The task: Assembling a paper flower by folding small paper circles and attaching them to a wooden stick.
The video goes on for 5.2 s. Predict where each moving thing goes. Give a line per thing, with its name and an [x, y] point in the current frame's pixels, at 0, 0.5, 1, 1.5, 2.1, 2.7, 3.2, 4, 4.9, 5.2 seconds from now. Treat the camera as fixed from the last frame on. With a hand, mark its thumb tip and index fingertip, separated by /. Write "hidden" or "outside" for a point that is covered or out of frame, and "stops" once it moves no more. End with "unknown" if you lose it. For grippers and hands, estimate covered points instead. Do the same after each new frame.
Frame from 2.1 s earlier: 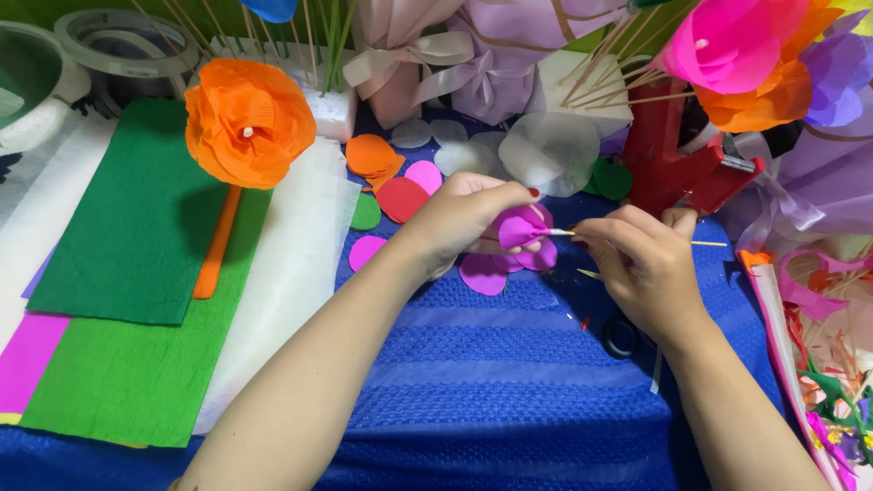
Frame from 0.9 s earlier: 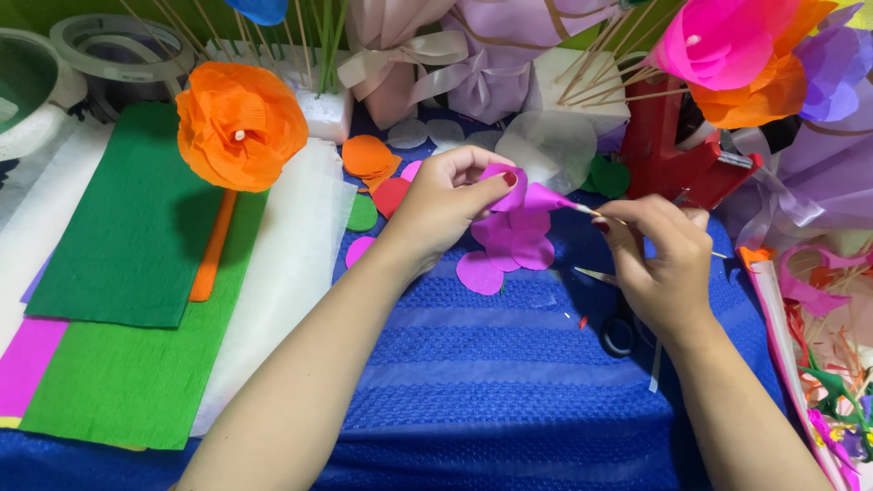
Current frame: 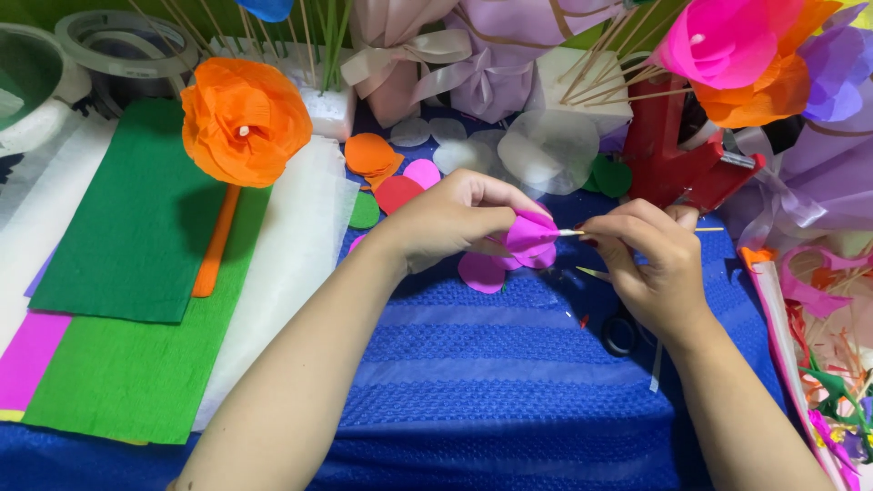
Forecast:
wooden stick with magenta paper flower: [578, 233] [572, 238] [570, 238] [568, 237] [568, 232] [575, 227] [607, 256] [606, 254] [652, 209] [700, 229]
left hand: [527, 230]/[555, 224] [519, 221]/[553, 228] [525, 215]/[554, 227] [533, 236]/[550, 237] [535, 238]/[537, 229] [529, 233]/[534, 219] [529, 253]/[526, 251] [524, 247]/[523, 245] [555, 228]/[545, 228] [576, 240]/[552, 252]
right hand: [586, 225]/[578, 225] [582, 229]/[574, 228] [580, 231]/[568, 227] [575, 230]/[567, 227] [577, 225]/[573, 224] [583, 225]/[580, 222] [765, 154]/[791, 141] [728, 178]/[769, 177] [662, 238]/[706, 260] [597, 252]/[630, 272]

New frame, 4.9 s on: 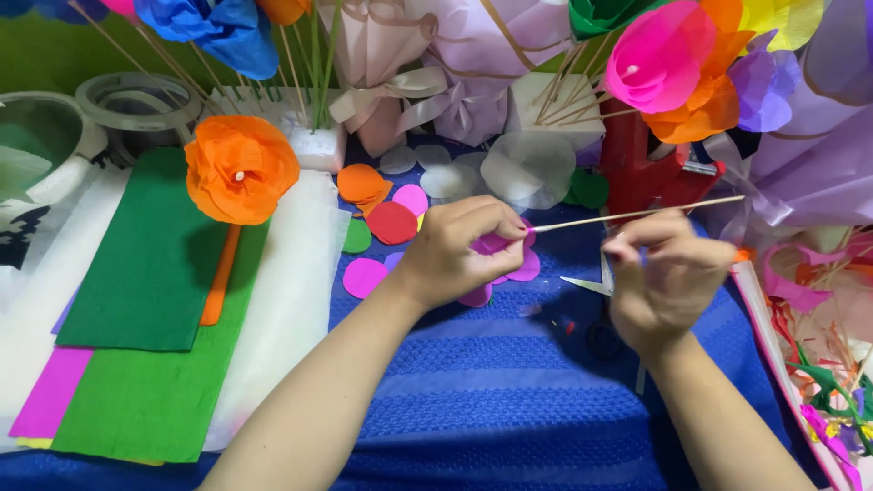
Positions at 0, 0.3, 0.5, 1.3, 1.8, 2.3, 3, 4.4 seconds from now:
wooden stick with magenta paper flower: [607, 218] [646, 235] [639, 221] [636, 203] [618, 203] [637, 218] [657, 236] [642, 221]
small piece of clear tape: hidden [548, 271] [550, 269] [560, 253] hidden hidden hidden hidden
left hand: [523, 241]/[513, 242] [539, 252]/[518, 264] [542, 251]/[522, 266] [543, 247]/[561, 240] [544, 241]/[552, 226] [540, 236]/[555, 233] [538, 254]/[544, 250] [542, 247]/[541, 245]
right hand: [619, 244]/[660, 262] [563, 261]/[594, 278] [561, 255]/[592, 273] [565, 247]/[597, 265] [558, 247]/[589, 240] [554, 242]/[575, 217] [552, 257]/[548, 245] [555, 244]/[553, 231]

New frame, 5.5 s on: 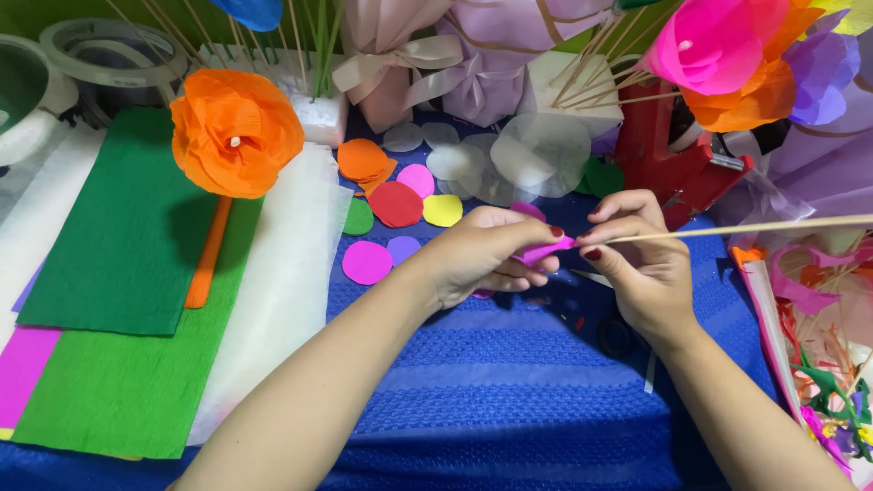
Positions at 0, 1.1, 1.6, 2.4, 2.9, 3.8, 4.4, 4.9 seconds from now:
wooden stick with magenta paper flower: [675, 235] [634, 256] [589, 212] [594, 209] [587, 214] [682, 247] [665, 266] [673, 254]
magenta paper circle: hidden [497, 245] [497, 245] [503, 247] [509, 215] [516, 220] [509, 221] [536, 225]
left hand: [558, 240]/[565, 250] [518, 180]/[526, 179] [517, 188]/[524, 183] [500, 249]/[500, 235] [496, 211]/[494, 208] [515, 204]/[516, 195] [549, 223]/[547, 209] [552, 209]/[549, 212]
right hand: [584, 247]/[582, 238] [660, 337]/[645, 341] [600, 218]/[554, 221] [633, 273]/[561, 205] [625, 272]/[560, 202] [617, 281]/[580, 285] [612, 239]/[580, 222] [614, 224]/[582, 202]

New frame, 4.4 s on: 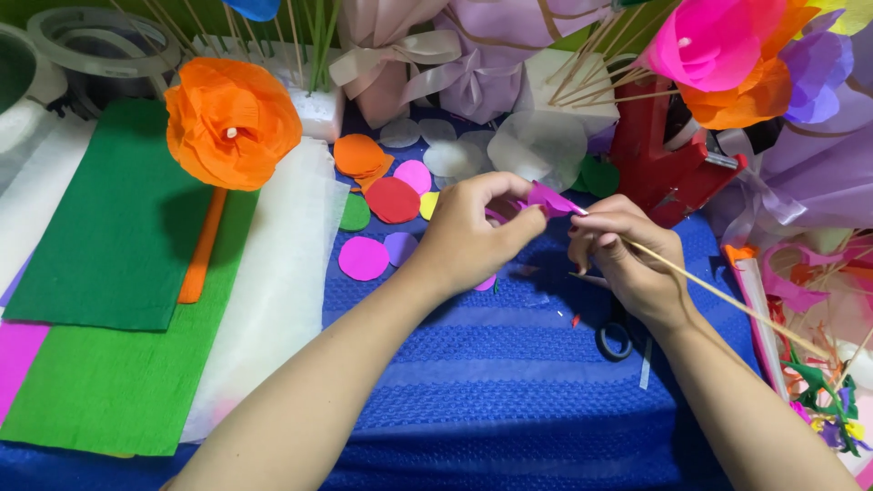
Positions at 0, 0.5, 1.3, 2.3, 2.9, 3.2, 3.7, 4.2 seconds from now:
wooden stick with magenta paper flower: [662, 261] [669, 248] [667, 246] [653, 228] [635, 228] stops
magenta paper circle: [507, 214] [534, 218] [552, 209] [530, 207] [538, 200] [542, 202] [545, 207] [537, 221]
left hand: [547, 217]/[545, 203] [550, 203]/[547, 206] [558, 186]/[561, 182] [533, 220]/[545, 201] [568, 215]/[573, 175] [561, 215]/[570, 183] [567, 229]/[574, 188] [546, 193]/[567, 194]
right hand: [609, 233]/[577, 217] [611, 219]/[580, 197] [634, 225]/[638, 218] [637, 224]/[641, 221] [624, 228]/[624, 222] [634, 223]/[629, 217] [629, 226]/[627, 217] [617, 231]/[618, 221]

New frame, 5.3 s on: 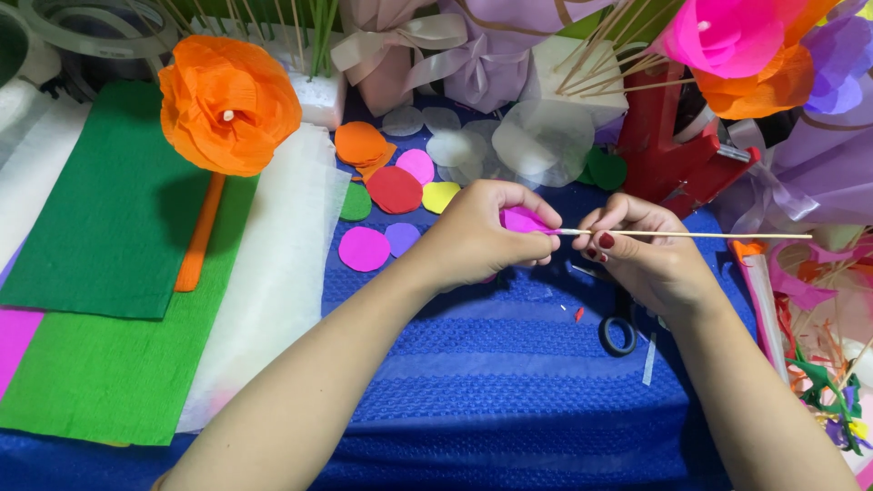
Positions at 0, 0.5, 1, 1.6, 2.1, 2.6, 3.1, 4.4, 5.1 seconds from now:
wooden stick with magenta paper flower: [649, 233] [649, 234] [653, 238] [654, 240] [656, 238] [658, 231] [684, 234] [671, 238] [682, 227]
magenta paper circle: [524, 220] [526, 242] [520, 238] [522, 247] hidden hidden hidden hidden hidden
left hand: [551, 251]/[557, 229] [554, 224]/[563, 225] [535, 211]/[548, 224] [546, 231]/[550, 237] [559, 236]/[553, 232] [557, 233]/[548, 223] [545, 221]/[552, 211] stops
right hand: [596, 241]/[599, 232] [597, 242]/[602, 234] [588, 246]/[595, 239] [588, 249]/[597, 244] [587, 245]/[598, 242] [593, 238]/[604, 235] [763, 160]/[793, 158] [731, 170]/[768, 177] [727, 168]/[768, 175]

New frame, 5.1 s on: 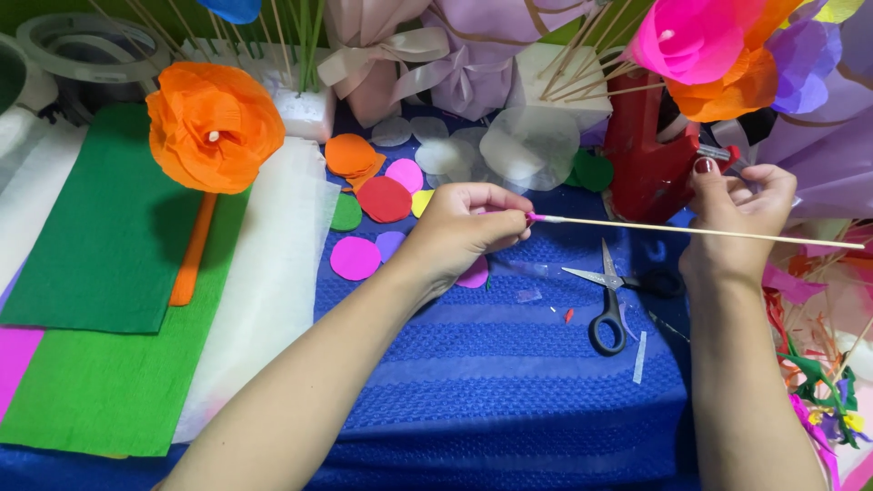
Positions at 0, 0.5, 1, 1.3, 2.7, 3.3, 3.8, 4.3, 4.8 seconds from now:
wooden stick with magenta paper flower: [662, 228] [659, 201] [662, 253] [660, 194] [634, 176] [642, 173] [655, 201] [642, 183] [646, 175]
small piece of clear tape: hidden hidden [621, 222] [566, 226] [585, 219] [576, 221] hidden hidden hidden
left hand: [526, 221]/[532, 211] [532, 210]/[530, 200] [533, 224]/[537, 214] [541, 210]/[531, 193] [550, 211]/[584, 194] [565, 225]/[583, 203] [564, 221]/[586, 213] [540, 205]/[563, 202] [548, 207]/[559, 204]
right hand: [711, 167]/[751, 173] [718, 171]/[756, 186] [636, 214]/[686, 229] [573, 248]/[614, 261] [601, 235]/[640, 223] [586, 237]/[623, 224] [592, 214]/[584, 206] [569, 222]/[567, 210] [568, 218]/[566, 210]

